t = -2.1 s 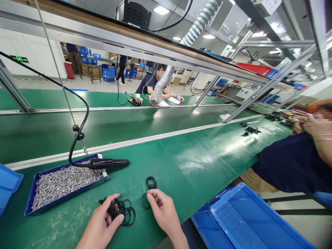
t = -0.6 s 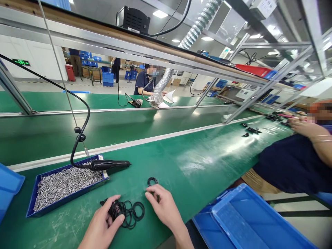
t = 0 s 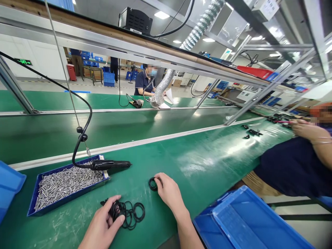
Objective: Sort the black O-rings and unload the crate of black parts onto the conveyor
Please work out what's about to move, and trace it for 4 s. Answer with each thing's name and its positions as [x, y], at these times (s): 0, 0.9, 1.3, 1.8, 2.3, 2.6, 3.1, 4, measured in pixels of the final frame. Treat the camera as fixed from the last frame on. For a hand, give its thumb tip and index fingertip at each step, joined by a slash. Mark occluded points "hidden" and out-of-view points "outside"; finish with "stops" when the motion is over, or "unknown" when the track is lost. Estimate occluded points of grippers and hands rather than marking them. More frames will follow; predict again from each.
large bunch of black O-rings: [123, 213] [123, 213] [123, 213] [123, 213] [123, 213] [123, 213] [123, 213] [123, 224]
left hand: [123, 212]/[119, 198] [122, 212]/[119, 197] [122, 212]/[119, 198] [122, 212]/[119, 197] [122, 213]/[118, 198] [122, 212]/[118, 197] [122, 213]/[119, 197] [129, 225]/[120, 195]
right hand: [157, 178]/[155, 180] [157, 179]/[154, 180] [158, 178]/[157, 180] [154, 185]/[151, 179] [157, 181]/[154, 180] [158, 180]/[158, 184] [161, 176]/[160, 180] [143, 204]/[142, 202]

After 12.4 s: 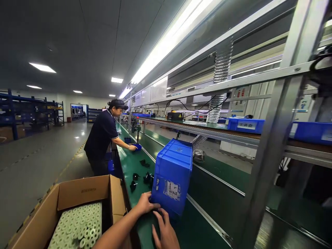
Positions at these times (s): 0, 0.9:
blue plastic crate with label: [173, 178] [161, 182]
open cardboard box: [78, 218] [59, 230]
left hand: [159, 205]/[156, 201] [120, 207]/[119, 202]
right hand: [156, 224]/[153, 212] [147, 224]/[151, 228]

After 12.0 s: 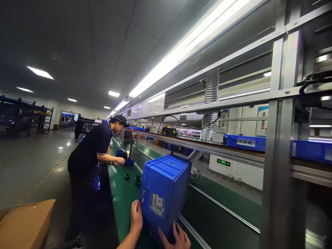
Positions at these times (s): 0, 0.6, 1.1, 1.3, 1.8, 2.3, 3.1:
blue plastic crate with label: [165, 196] [149, 173] [154, 169] [154, 171] [149, 168] [143, 164] [151, 165]
heap of black plastic parts: hidden hidden [143, 173] [142, 173] [138, 174] [135, 175] [136, 177]
left hand: [138, 200]/[140, 200] [134, 182]/[135, 183] [145, 186]/[147, 189] [140, 184]/[140, 185] [142, 184]/[130, 173] [141, 183]/[131, 173] [144, 194]/[135, 178]
right hand: [159, 223]/[169, 218] [150, 190]/[159, 190] [145, 183]/[155, 179] [144, 175]/[152, 172] [143, 171]/[148, 170] [141, 174]/[143, 171] [146, 173]/[150, 171]

